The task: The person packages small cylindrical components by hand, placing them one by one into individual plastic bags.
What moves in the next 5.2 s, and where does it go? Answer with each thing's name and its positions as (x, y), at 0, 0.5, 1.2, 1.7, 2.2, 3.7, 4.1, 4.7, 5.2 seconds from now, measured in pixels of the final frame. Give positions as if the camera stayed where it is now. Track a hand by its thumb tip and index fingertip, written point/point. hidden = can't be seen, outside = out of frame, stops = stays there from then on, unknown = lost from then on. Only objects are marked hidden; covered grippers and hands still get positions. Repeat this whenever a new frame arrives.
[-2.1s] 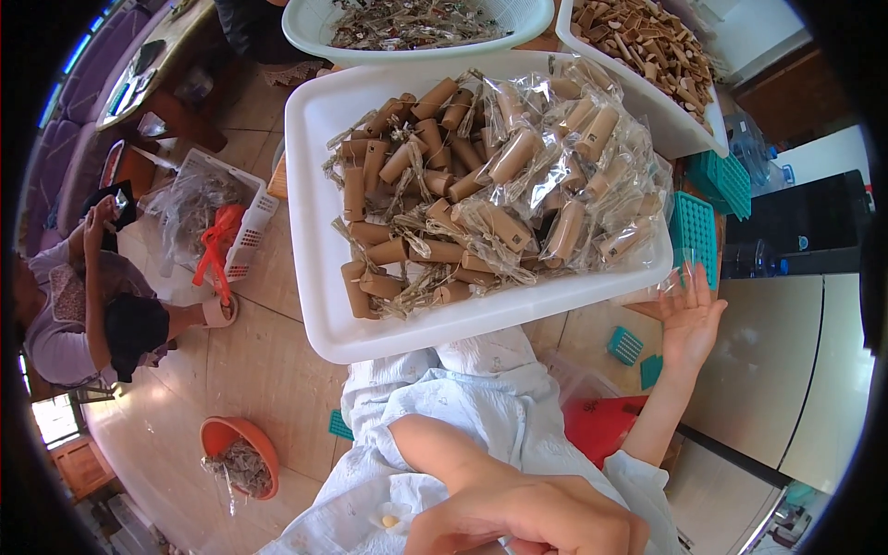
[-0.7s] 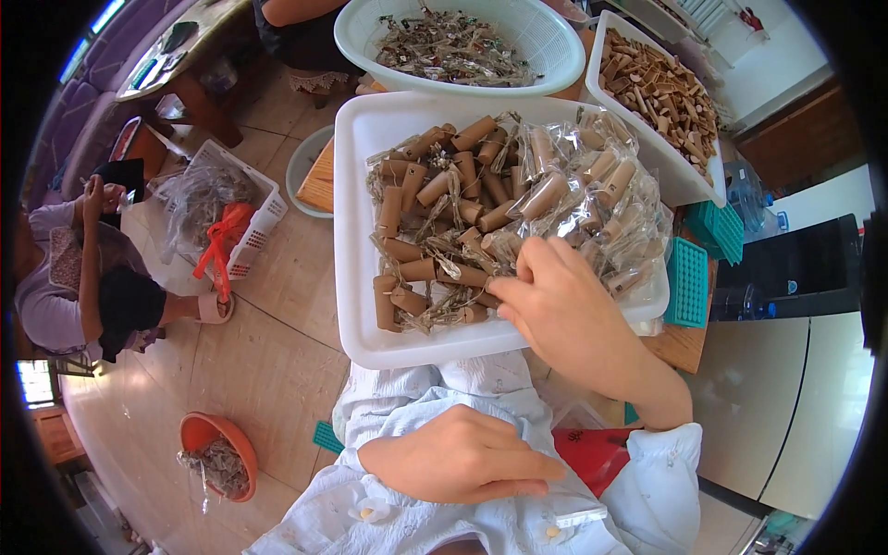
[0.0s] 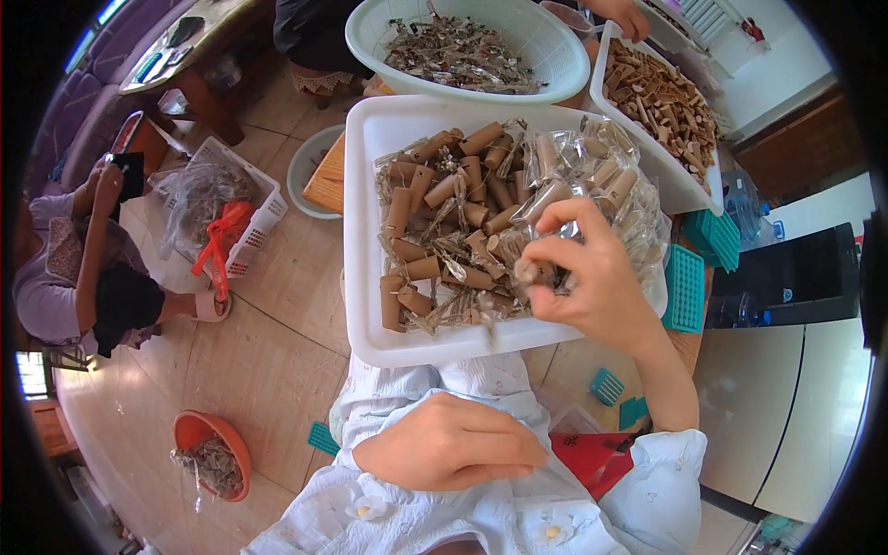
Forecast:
brown cylinder with tassel cord: (536, 273) (574, 344) (595, 355) (601, 348) (583, 348) (617, 401) (577, 379) (546, 387) (529, 396)
small clear plastic bag: (555, 479) (549, 466) (544, 468) (532, 463) (521, 464) (557, 392) (567, 380) (547, 389) (539, 394)
left hand: (530, 467)/(545, 457) (521, 439)/(536, 429) (531, 444)/(541, 437) (541, 433)/(546, 426) (534, 440)/(540, 428) (530, 404)/(524, 386) (537, 402)/(528, 379) (539, 414)/(533, 379) (542, 415)/(542, 370)
right hand: (543, 287)/(542, 267) (555, 367)/(553, 314) (580, 379)/(572, 341) (608, 367)/(570, 334) (575, 359)/(563, 325) (608, 429)/(649, 386) (585, 393)/(614, 364) (559, 404)/(584, 367) (520, 442)/(532, 387)

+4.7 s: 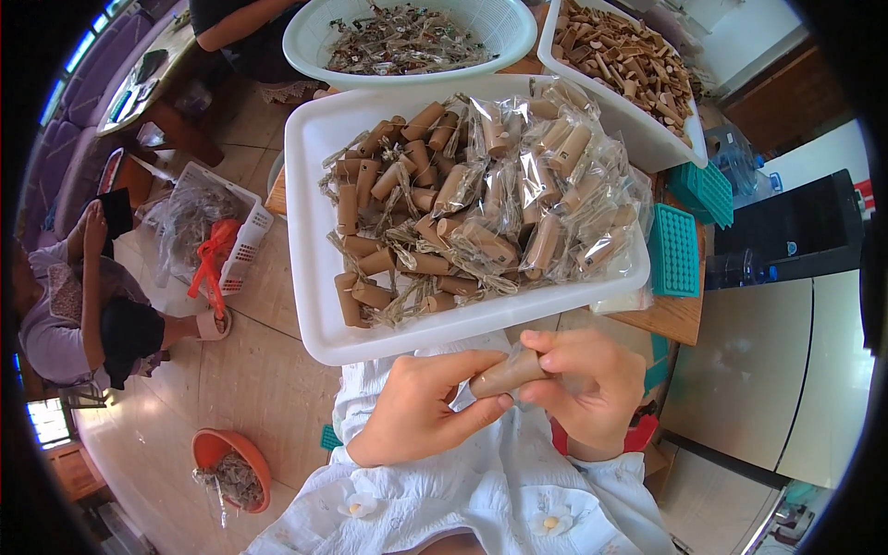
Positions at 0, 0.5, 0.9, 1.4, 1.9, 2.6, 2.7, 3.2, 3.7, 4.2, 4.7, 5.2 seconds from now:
brown cylinder with tassel cord: (508, 375) (493, 386) (484, 386) (497, 400) (512, 414) (510, 392) (516, 383) (490, 406) (515, 425) (591, 288) (550, 257) (550, 257)
small clear plastic bag: (508, 377) (501, 383) (496, 375) (490, 368) (511, 409) (508, 389) (515, 383) (490, 402) (522, 419) (601, 283) (553, 250) (553, 250)
left hand: (506, 404)/(498, 367) (507, 406)/(504, 357) (509, 421)/(501, 356) (462, 376)/(469, 355) (291, 370)/(280, 370) (426, 393)/(444, 403) (426, 411)/(438, 428) (480, 409)/(460, 394) (473, 397)/(465, 395) (491, 418)/(466, 409) (480, 366)/(496, 363) (489, 410)/(500, 394)
right hand: (517, 394)/(538, 352) (486, 436)/(491, 377) (505, 377)/(488, 344) (478, 387)/(475, 361) (512, 409)/(504, 394) (552, 375)/(518, 364) (557, 368)/(523, 358) (520, 397)/(496, 387) (572, 382)/(561, 398) (612, 258)/(641, 272) (659, 277)/(673, 263) (611, 306)/(616, 286)

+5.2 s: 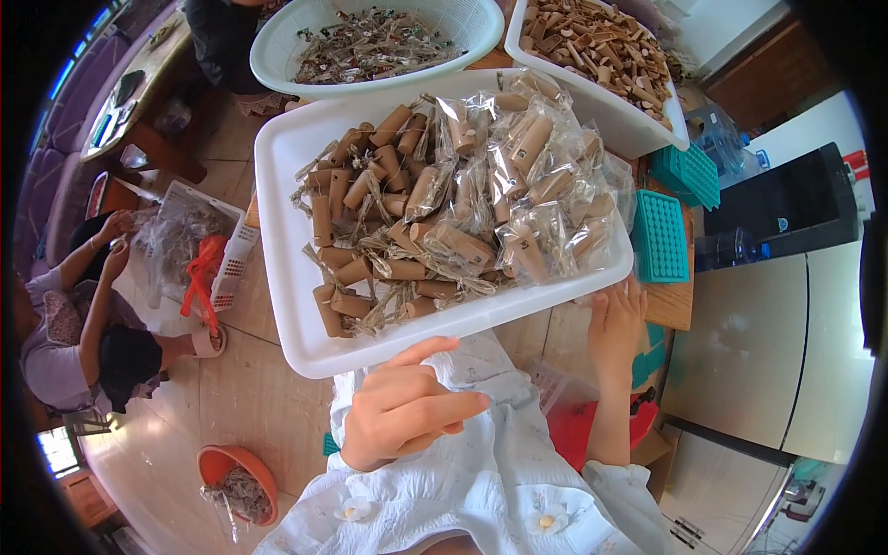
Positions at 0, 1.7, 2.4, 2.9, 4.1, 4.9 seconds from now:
brown cylinder with tassel cord: hidden hidden (382, 253) (470, 387) (485, 353) (577, 371)
small clear plastic bag: hidden (538, 434) (437, 485) (416, 431) (497, 408) (478, 367)
left hand: (473, 413)/(480, 398) (491, 445)/(517, 429) (426, 461)/(439, 454) (420, 415)/(425, 403) (462, 410)/(471, 399) (440, 377)/(429, 355)
right hand: (598, 297)/(603, 276) (474, 361)/(460, 319) (382, 276)/(374, 242) (461, 408)/(445, 371) (484, 376)/(484, 329) (601, 386)/(604, 301)

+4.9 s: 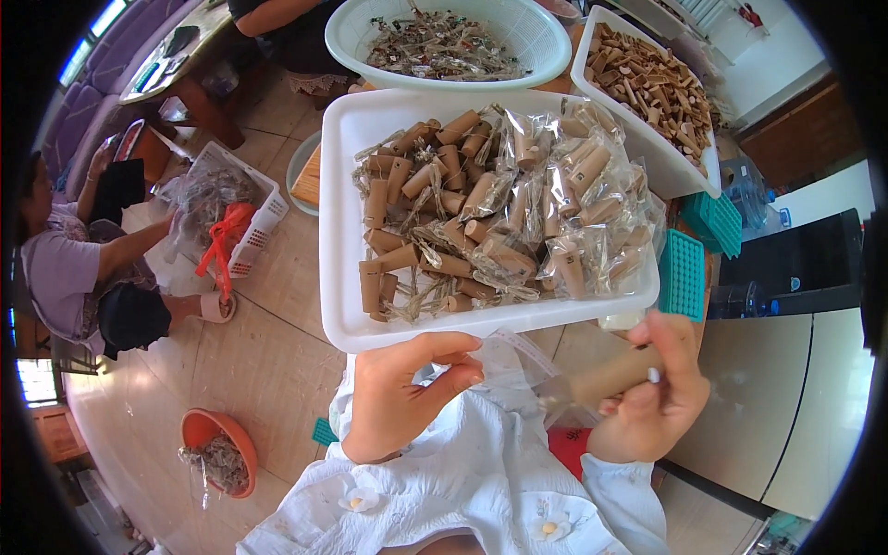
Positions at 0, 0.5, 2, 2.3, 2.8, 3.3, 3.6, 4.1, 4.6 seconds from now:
brown cylinder with tassel cord: (613, 376) (540, 353) (498, 373) (487, 366) (488, 364) (489, 365) (544, 352) (516, 382) (485, 411)
small clear plastic bag: (520, 364) (526, 356) (511, 368) (500, 360) (508, 352) (509, 354) (552, 347) (521, 367) (484, 401)
left hand: (475, 372)/(470, 348) (489, 384)/(485, 350) (495, 383)/(480, 301) (486, 374)/(462, 294) (487, 373)/(467, 298) (482, 405)/(456, 300) (501, 424)/(508, 339) (489, 376)/(506, 354) (422, 351)/(431, 347)
right hand: (635, 391)/(643, 317) (552, 370)/(582, 329) (497, 392)/(532, 357) (499, 403)/(528, 354) (491, 377)/(502, 362) (516, 371)/(511, 323) (585, 332)/(563, 302) (506, 384)/(505, 362) (502, 425)/(500, 405)

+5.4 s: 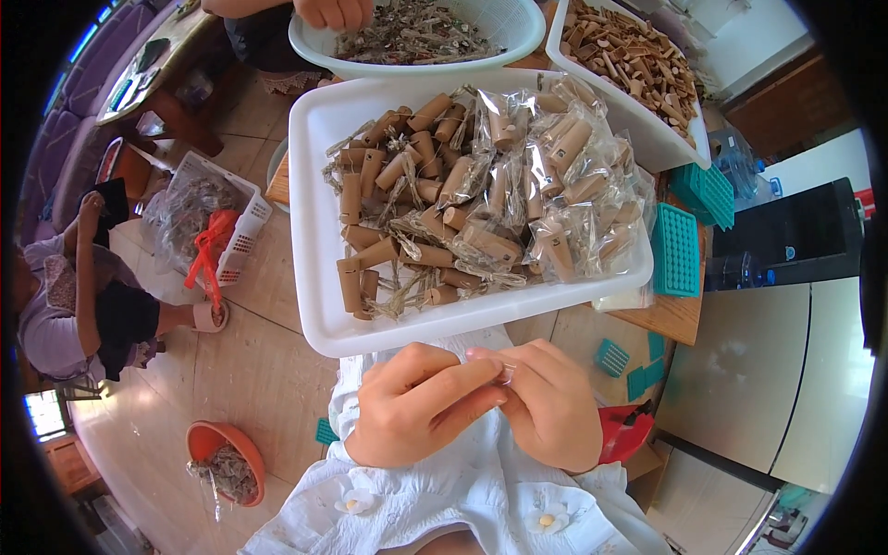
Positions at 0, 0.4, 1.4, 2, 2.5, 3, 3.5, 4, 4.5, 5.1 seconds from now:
brown cylinder with tassel cord: hidden hidden (498, 408) (517, 396) (596, 200) (587, 220) stops
small clear plastic bag: (505, 375) (488, 381) (500, 414) (517, 395) (599, 196) (593, 222) stops
small clear plastic bag: hidden hidden hidden hidden hidden hidden (635, 294) (682, 293) (598, 388) (566, 402)
left hand: (497, 394)/(490, 366) (480, 367)/(478, 358) (485, 407)/(468, 407) (507, 410)/(478, 398) (414, 418)/(455, 409) (382, 408)/(439, 410) (422, 439)/(471, 419) (510, 391)/(547, 370) (535, 368)/(565, 366) (540, 392)/(560, 387)
right hand: (490, 390)/(484, 362) (487, 398)/(478, 371) (522, 404)/(487, 386) (544, 415)/(565, 400) (599, 190)/(624, 180) (629, 296)/(640, 276) (667, 303)/(653, 279) (711, 361)/(705, 308) (663, 396)/(653, 340) (651, 423)/(638, 387)

